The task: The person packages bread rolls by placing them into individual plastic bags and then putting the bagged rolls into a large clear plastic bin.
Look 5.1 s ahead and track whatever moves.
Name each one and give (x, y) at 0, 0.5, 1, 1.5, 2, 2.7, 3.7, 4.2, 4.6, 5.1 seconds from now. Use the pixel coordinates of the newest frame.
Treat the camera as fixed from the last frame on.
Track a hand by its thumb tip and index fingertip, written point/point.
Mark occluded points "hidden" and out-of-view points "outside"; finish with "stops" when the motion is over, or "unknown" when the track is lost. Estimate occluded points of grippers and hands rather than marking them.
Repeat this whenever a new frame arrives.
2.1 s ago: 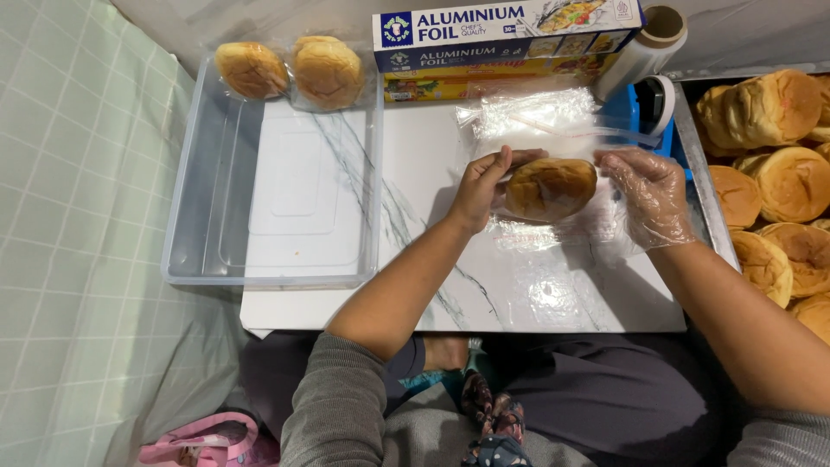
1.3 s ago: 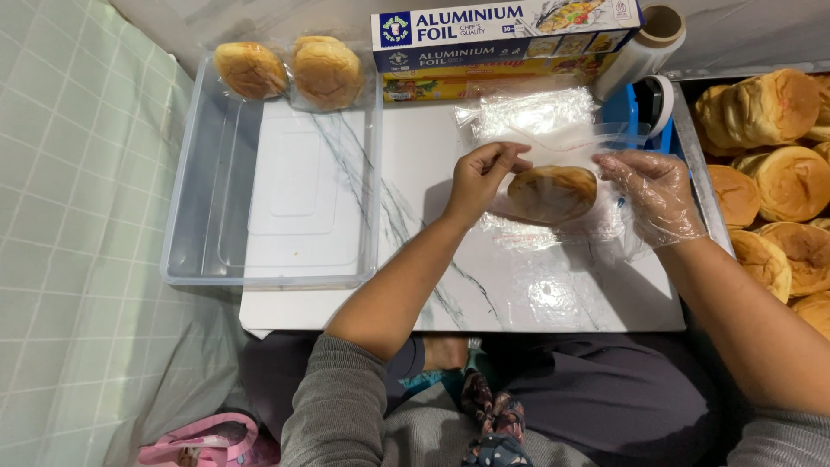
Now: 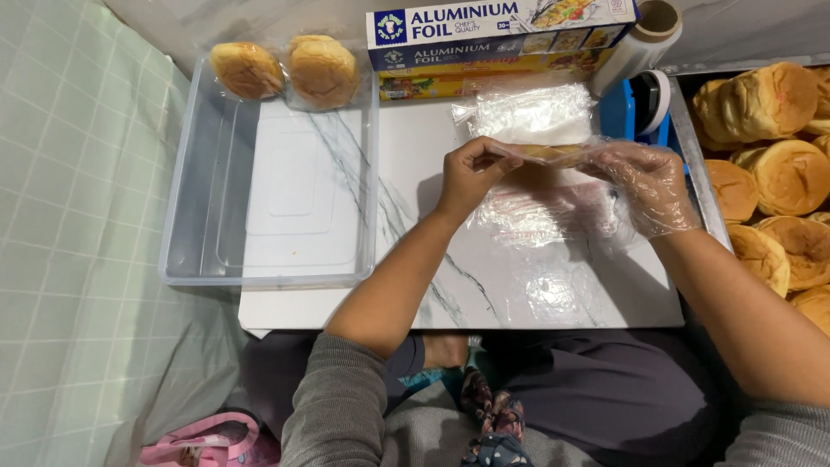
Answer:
bread roll in clear plastic bag: (547, 154) (538, 170) (536, 174) (536, 176) (534, 168) (553, 145) (529, 182) (521, 178) (517, 170) (503, 159)
left hand: (519, 162)/(515, 156) (508, 148)/(505, 162) (508, 173)/(494, 181) (513, 180)/(495, 190) (510, 172)/(499, 184) (523, 207)/(527, 147) (535, 184)/(532, 150) (526, 171)/(528, 153) (517, 157)/(515, 146) (501, 141)/(501, 143)
right hand: (605, 160)/(592, 156) (598, 156)/(600, 156) (587, 185)/(589, 179) (582, 183)/(592, 179) (538, 204)/(531, 186) (569, 174)/(575, 145) (553, 195)/(555, 168) (543, 204)/(541, 181) (548, 194)/(548, 184) (555, 193)/(554, 189)

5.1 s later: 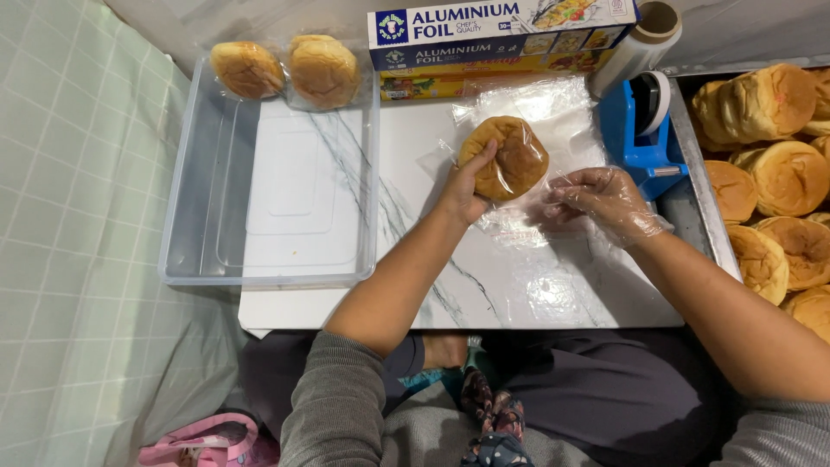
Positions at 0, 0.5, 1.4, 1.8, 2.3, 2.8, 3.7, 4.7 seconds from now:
bread roll in clear plastic bag: (503, 158) (509, 159) (490, 148) (503, 152) (284, 53) (253, 80) (253, 80) (246, 91)
left hand: (501, 140)/(501, 142) (495, 143)/(504, 145) (484, 138)/(482, 136) (500, 146)/(495, 140) (295, 86)/(282, 41) (268, 106)/(274, 94) (277, 103)/(205, 61) (494, 244)/(503, 213)
right hand: (555, 192)/(554, 188) (558, 191)/(564, 173) (547, 204)/(550, 197) (536, 211)/(546, 203) (543, 206)/(544, 196) (542, 206)/(542, 192) (538, 204)/(540, 192) (541, 213)/(543, 195)

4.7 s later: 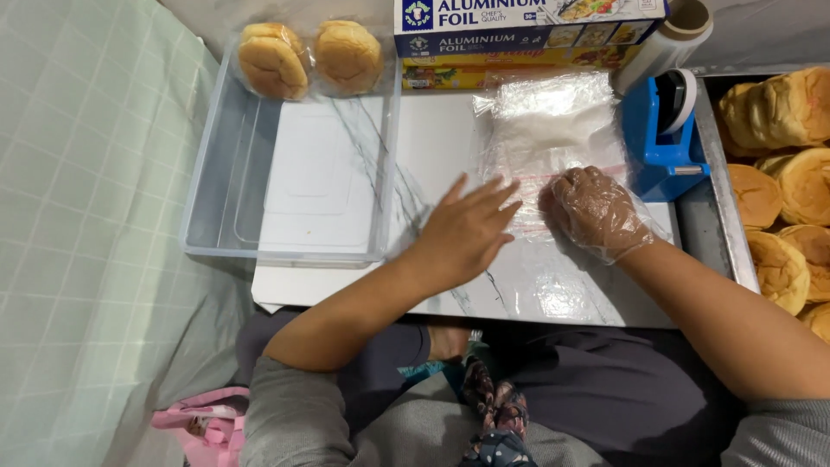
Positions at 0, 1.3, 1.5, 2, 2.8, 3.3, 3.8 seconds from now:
left hand: (505, 233)/(516, 202) (523, 223)/(532, 193) (524, 222)/(533, 192) (525, 220)/(533, 191) (526, 223)/(532, 193) (526, 224)/(532, 195) (524, 224)/(540, 203)

